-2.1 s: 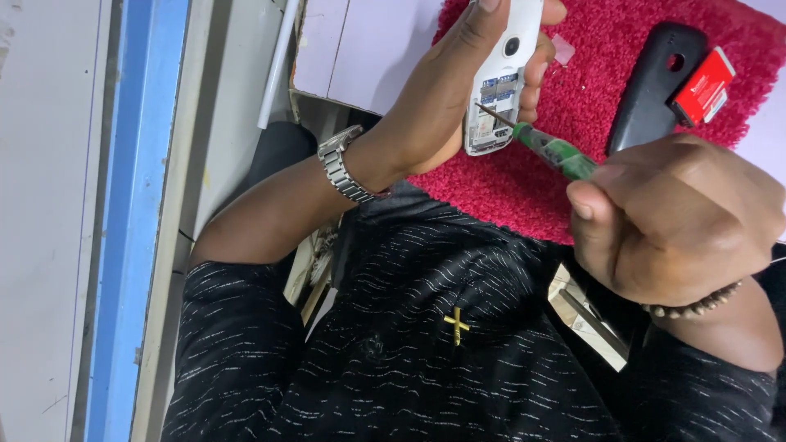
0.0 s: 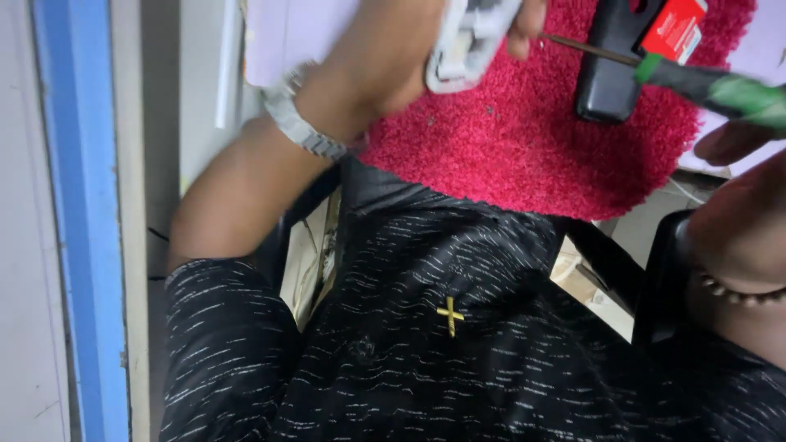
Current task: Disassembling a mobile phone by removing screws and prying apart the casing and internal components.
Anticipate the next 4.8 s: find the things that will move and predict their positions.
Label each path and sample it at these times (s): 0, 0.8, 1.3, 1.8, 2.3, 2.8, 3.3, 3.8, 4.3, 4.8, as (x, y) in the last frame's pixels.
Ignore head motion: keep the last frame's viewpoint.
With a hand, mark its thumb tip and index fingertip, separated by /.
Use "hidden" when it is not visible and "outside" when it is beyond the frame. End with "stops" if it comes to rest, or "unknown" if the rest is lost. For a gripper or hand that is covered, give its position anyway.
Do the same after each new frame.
white keypad mobile phone: (480, 17) (461, 20) (463, 21) (462, 29) (466, 34) (475, 29) (457, 45) (451, 52) (465, 28) (462, 28)
green-handled screwdriver: (700, 86) (605, 110) (597, 109) (569, 114) (558, 106) (572, 284) (577, 349) (578, 308) (579, 239) (580, 99)
left hand: outside/(528, 25) outside/(543, 12) outside/(546, 17) outside outside outside outside outside outside outside
right hand: (771, 115)/(724, 123) (656, 139)/(681, 200) (632, 137)/(655, 170) (607, 142)/(614, 130) (598, 126)/(607, 147) unknown

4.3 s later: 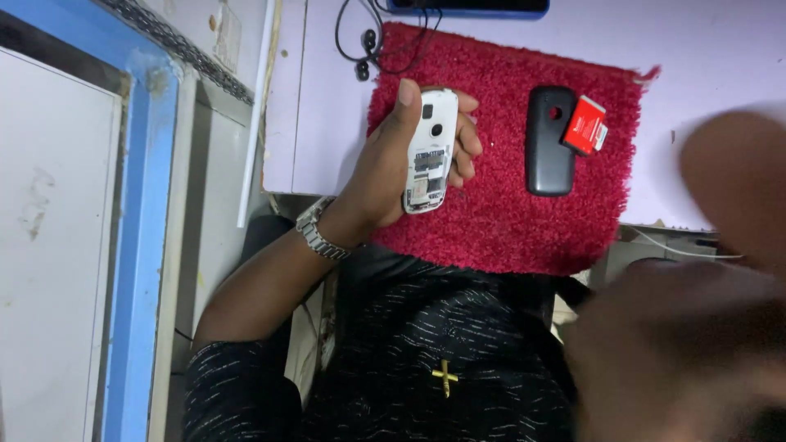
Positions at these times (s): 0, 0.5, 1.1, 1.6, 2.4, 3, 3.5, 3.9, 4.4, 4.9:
green-handled screwdriver: (551, 296) (520, 192) (494, 190) (506, 184) (496, 201) (526, 191) (507, 186) (507, 185) (482, 187) (510, 183)
left hand: (402, 94)/(477, 112) (395, 91)/(480, 110) (392, 87)/(465, 95) (363, 95)/(464, 94) (380, 92)/(467, 106) (376, 87)/(471, 94) (382, 91)/(471, 99) (384, 89)/(470, 101) stops
right hand: (729, 372)/(628, 386) (499, 201)/(505, 176) (508, 198)/(546, 208) (514, 207)/(530, 177) (521, 214)/(525, 215) (550, 205)/(555, 208) (532, 201)/(530, 197) (505, 205)/(533, 177) (494, 219)/(510, 205) (538, 191)/(544, 175)

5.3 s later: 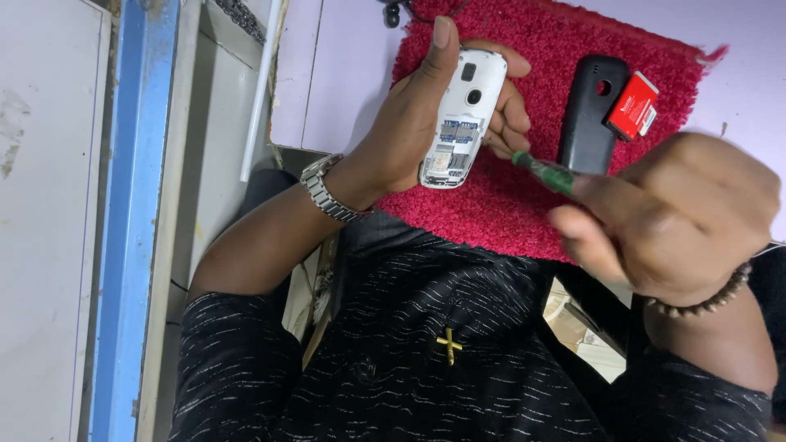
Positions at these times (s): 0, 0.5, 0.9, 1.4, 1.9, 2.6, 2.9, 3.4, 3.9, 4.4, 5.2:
white keypad mobile phone: (463, 119) (462, 118) (462, 119) (461, 118) (462, 119) (470, 131) (473, 135) (500, 108) (511, 97) (559, 73) (442, 107)
green-handled screwdriver: (556, 178) (555, 167) (553, 164) (552, 173) (552, 174) (592, 154) (587, 144) (677, 134) (685, 76) (670, 72) (648, 65)
left hand: (440, 34)/(527, 75) (441, 34)/(525, 74) (442, 34)/(525, 72) (438, 33)/(524, 72) (437, 32)/(524, 73) (461, 56)/(536, 95) (469, 68)/(544, 83) (496, 79)/(511, 31) (499, 48)/(502, 54) (480, 58)/(460, 81) (463, 87)/(463, 41)
right hand: (556, 205)/(577, 182) (550, 208)/(586, 177) (576, 181)/(579, 153) (526, 227)/(579, 197) (549, 187)/(580, 201) (600, 185)/(639, 197) (588, 167)/(626, 174) (771, 129)/(721, 138) (759, 36)/(718, 93) (701, 44)/(707, 66) (753, 61)/(713, 101)

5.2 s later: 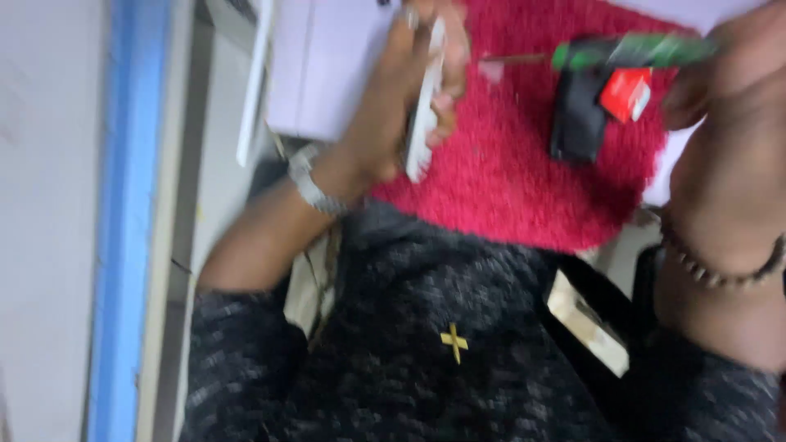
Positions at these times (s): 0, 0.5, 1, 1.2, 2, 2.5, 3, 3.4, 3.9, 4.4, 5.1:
white keypad mobile phone: (426, 98) (439, 129) (434, 126) (435, 127) (444, 133) (444, 132) (445, 132) (444, 132) (442, 129) stops
green-handled screwdriver: (626, 53) (576, 108) (557, 114) (559, 109) (553, 114) (551, 115) (550, 116) (557, 111) (614, 79) (590, 90) (571, 107)
left hand: (444, 78)/(446, 34) (457, 133)/(497, 76) (453, 128)/(494, 81) (455, 129)/(495, 84) (463, 136)/(497, 84) (469, 133)/(496, 89) (467, 132)/(498, 90) (465, 135)/(498, 88) (464, 133)/(504, 55) (471, 131)/(514, 62) (458, 134)/(495, 86)
right hand: (726, 45)/(691, 87) (604, 116)/(636, 115) (583, 126)/(617, 119) (563, 128)/(604, 105) (565, 141)/(581, 104) (570, 145)/(583, 101) (576, 146)/(582, 103) (591, 120)/(588, 109) (642, 87)/(638, 87) (607, 94)/(600, 103) (594, 107)/(587, 108)

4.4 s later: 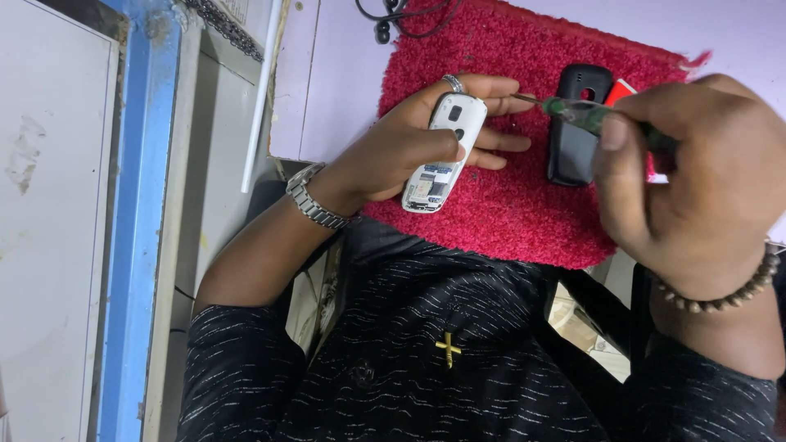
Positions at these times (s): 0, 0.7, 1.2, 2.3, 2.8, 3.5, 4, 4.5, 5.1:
white keypad mobile phone: (445, 152) (443, 153) (442, 154) (437, 150) (436, 150) (437, 150) (437, 150) (438, 152) (445, 132)
green-handled screwdriver: (592, 117) (574, 132) (560, 129) (546, 136) (560, 133) (563, 129) (567, 123) (572, 128) (663, 107)
left hand: (475, 156)/(516, 89) (462, 158)/(499, 113) (461, 158)/(494, 111) (455, 152)/(489, 108) (457, 151)/(491, 110) (458, 150)/(494, 108) (456, 151)/(493, 110) (457, 152)/(494, 111) (475, 143)/(478, 89)
right hand: (610, 122)/(602, 128) (597, 133)/(589, 133) (552, 132)/(577, 122) (529, 156)/(573, 140) (564, 150)/(582, 117) (580, 133)/(581, 120) (547, 166)/(589, 110) (582, 143)/(590, 103) (692, 126)/(708, 101)

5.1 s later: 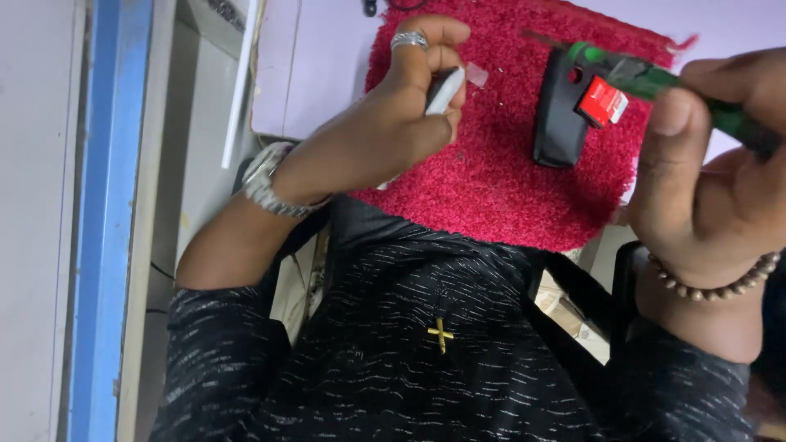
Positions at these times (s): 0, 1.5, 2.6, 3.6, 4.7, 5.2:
white keypad mobile phone: (432, 108) (439, 81) (449, 73) (467, 56) (463, 59) (467, 64)
green-handled screwdriver: (651, 81) hidden (598, 55) (639, 36) (572, 140) (527, 141)
left hand: (462, 120)/(466, 63) (478, 124)/(452, 36) (484, 124)/(477, 41) (440, 24)/(490, 19) (435, 31)/(491, 18) (446, 43)/(491, 33)

